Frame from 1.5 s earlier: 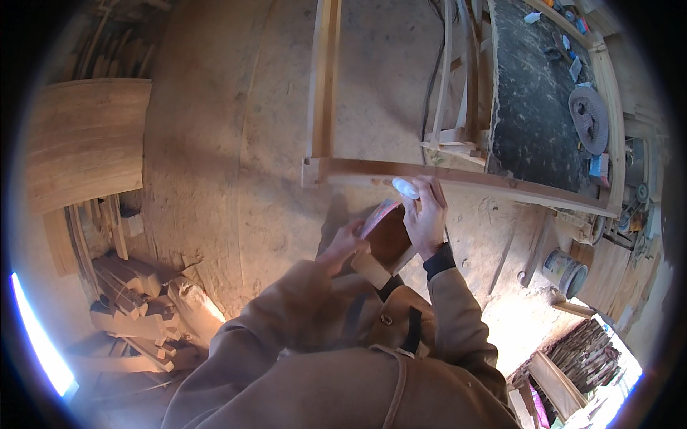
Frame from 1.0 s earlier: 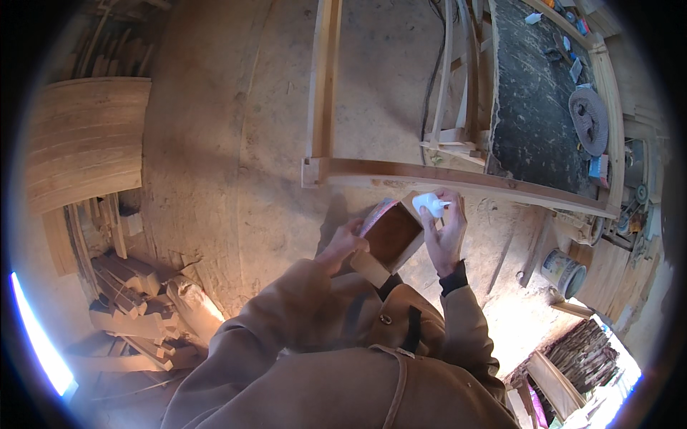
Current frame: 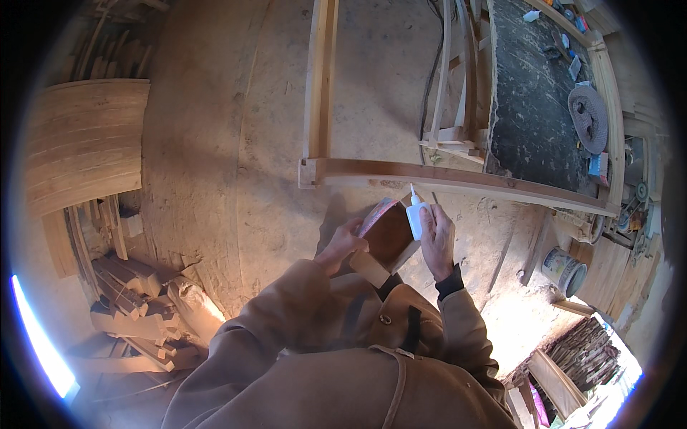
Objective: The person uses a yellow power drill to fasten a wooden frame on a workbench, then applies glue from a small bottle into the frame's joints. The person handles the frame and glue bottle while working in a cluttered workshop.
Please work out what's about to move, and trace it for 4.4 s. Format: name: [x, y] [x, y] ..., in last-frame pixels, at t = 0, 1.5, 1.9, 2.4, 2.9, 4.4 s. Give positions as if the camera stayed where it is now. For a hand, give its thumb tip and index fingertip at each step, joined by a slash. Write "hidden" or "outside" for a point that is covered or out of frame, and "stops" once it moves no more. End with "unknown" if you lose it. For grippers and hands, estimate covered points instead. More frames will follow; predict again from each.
small white glue bottle: [418, 219] [421, 217] [411, 217] [404, 216] [399, 219] [452, 247]
open red and blue cardboard box of sawdust: [388, 236] [389, 238] [386, 238] [384, 237] [378, 244] [429, 256]
left hand: [366, 246]/[368, 226] [366, 247]/[368, 229] [365, 247]/[367, 228] [366, 247]/[367, 228] [362, 247]/[369, 227] [410, 252]/[414, 248]
right hand: [424, 208]/[423, 213] [428, 205]/[427, 210] [417, 206]/[416, 209] [411, 206]/[411, 209] [404, 217]/[403, 213] [444, 264]/[449, 257]

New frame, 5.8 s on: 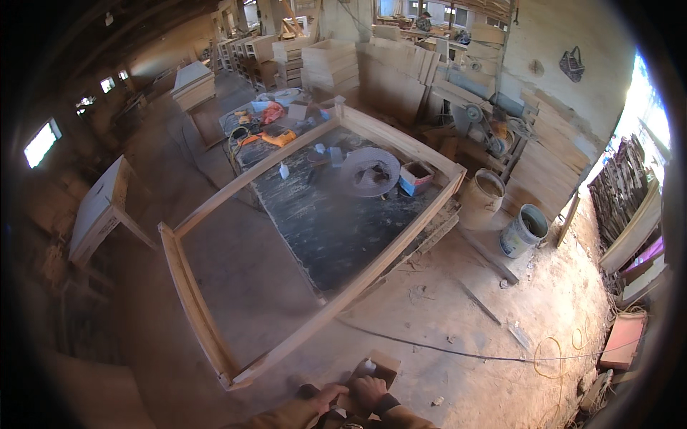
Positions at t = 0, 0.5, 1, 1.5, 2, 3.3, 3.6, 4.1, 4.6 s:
small white glue bottle: [368, 367] [361, 375] [364, 374] [349, 373] [291, 392] [182, 336] [170, 304] [169, 269] [168, 261]
open red and blue cardboard box of sawdust: [370, 379] [363, 386] [364, 387] [354, 386] [302, 402] [200, 350] [183, 320] [165, 281] [164, 272]
left hand: [350, 391]/[350, 390] [341, 398]/[344, 396] [345, 398]/[348, 394] [333, 401]/[338, 396] [290, 423]/[293, 411] [194, 367]/[196, 360] [174, 334]/[179, 327] [153, 287]/[163, 284] [151, 276]/[162, 275]
right hand: [347, 393]/[356, 390] [343, 396]/[348, 394] [344, 397]/[350, 393] [336, 399]/[341, 397] [291, 417]/[293, 416] [184, 355]/[186, 355] [168, 319]/[169, 320] [155, 249]/[157, 249] [170, 231]/[172, 232]

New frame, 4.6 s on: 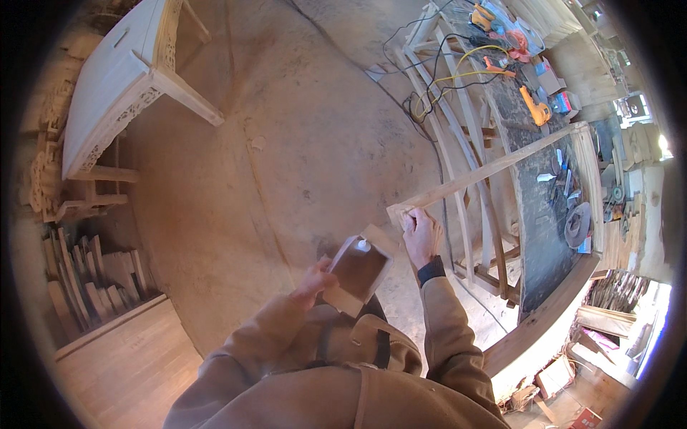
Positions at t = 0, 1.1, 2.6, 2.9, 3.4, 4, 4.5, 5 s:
small white glue bottle: [363, 246] [367, 243] [386, 254] [409, 243] [411, 242] [412, 241] [382, 242] [349, 181]
open red and blue cardboard box of sawdust: [357, 269] [362, 267] [363, 270] [364, 271] [364, 270] [362, 267] [344, 255] [350, 195]
left hand: [335, 282]/[336, 262] [339, 279]/[340, 259] [343, 282]/[346, 264] [342, 283]/[345, 265] [341, 282]/[345, 265] [339, 279]/[344, 261] [319, 265]/[328, 250] [315, 206]/[324, 196]
right hand: [408, 215]/[409, 217] [404, 214]/[417, 210] [383, 256]/[390, 249] [408, 238]/[407, 241] [413, 234]/[412, 241] [414, 234]/[415, 243] [379, 248]/[385, 236] [350, 195]/[357, 186]

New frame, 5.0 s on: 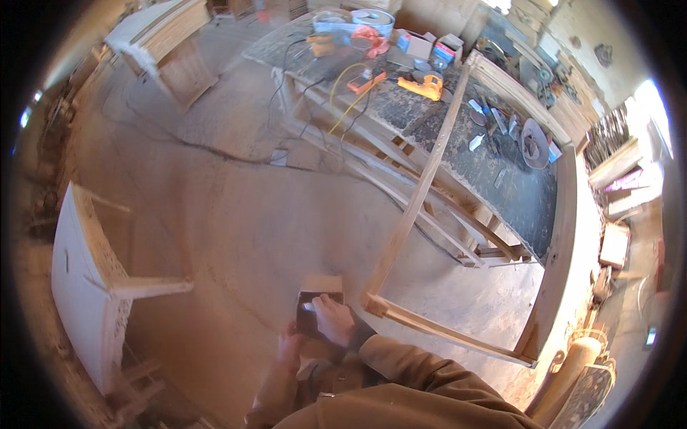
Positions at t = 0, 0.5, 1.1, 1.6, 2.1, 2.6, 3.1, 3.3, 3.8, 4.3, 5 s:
small white glue bottle: [310, 307] [317, 243] [337, 187] [384, 178] [391, 166] [381, 149] [372, 157] [371, 165] [369, 178] [381, 178] [402, 180]
open red and blue cardboard box of sawdust: [319, 315] [324, 254] [332, 187] [392, 106] [403, 97] stops
left hand: [302, 336]/[303, 322] [303, 274]/[310, 259] [302, 196]/[310, 194] [365, 108]/[367, 112] [380, 86]/[382, 80] [381, 97]/[381, 97] [391, 93]/[391, 92] [413, 115]/[413, 116] [421, 177]/[423, 175] [414, 177]/[421, 171] [420, 180]/[414, 181]
right hand: [319, 316]/[318, 307] [325, 256]/[328, 246] [336, 190]/[342, 189] [381, 180]/[387, 182] [387, 166]/[394, 168] [377, 146]/[383, 153] [368, 153]/[372, 161] [367, 162]/[372, 168] [366, 177]/[372, 182] [379, 176]/[383, 181] [401, 177]/[404, 184]

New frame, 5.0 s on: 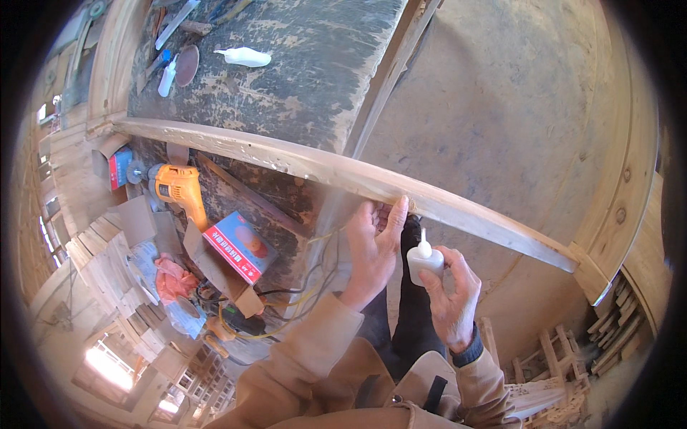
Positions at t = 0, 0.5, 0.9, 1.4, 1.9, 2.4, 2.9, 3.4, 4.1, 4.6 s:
small white glue bottle: [425, 263] [429, 257] [428, 261] [428, 259] [426, 249] [403, 267] [389, 273] [383, 273] [400, 272] [403, 270]
left hand: [404, 201]/[399, 199] [410, 200]/[402, 202] [374, 214]/[384, 226] [388, 235]/[389, 240] [280, 278]/[272, 279] [240, 258]/[241, 251] [247, 263]/[246, 262] [269, 240]/[265, 238] [362, 194]/[354, 189] [344, 193]/[329, 187]
right hand: [423, 270]/[432, 255] [433, 254]/[436, 246] [430, 253]/[432, 249] [431, 249]/[432, 246] [427, 249]/[432, 244] [402, 273]/[410, 261] [388, 279]/[396, 266] [381, 280]/[388, 268] [398, 278]/[404, 264] [401, 277]/[408, 262]

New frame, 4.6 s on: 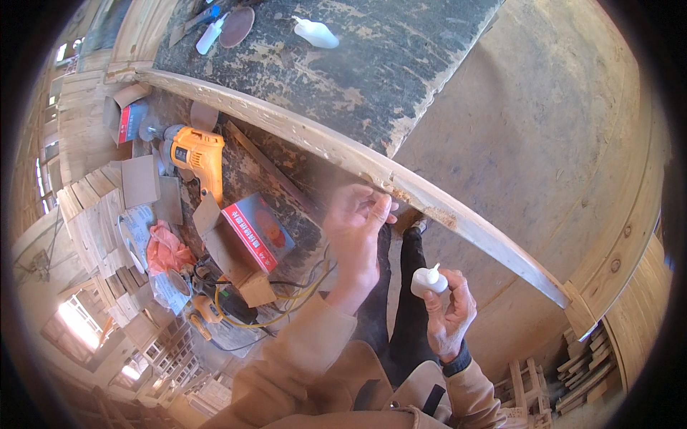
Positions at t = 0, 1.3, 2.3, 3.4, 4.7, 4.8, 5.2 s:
small white glue bottle: [428, 282] [430, 281] [429, 270] [428, 264] [426, 257] stops
left hand: [390, 199]/[374, 189] [415, 199]/[393, 185] [400, 188]/[394, 184] [396, 185]/[394, 182] [410, 241]/[411, 235] stops
right hand: [426, 289]/[433, 276] [429, 288]/[437, 276] [430, 277]/[436, 265] [429, 271]/[437, 259] [429, 246]/[427, 243] stops

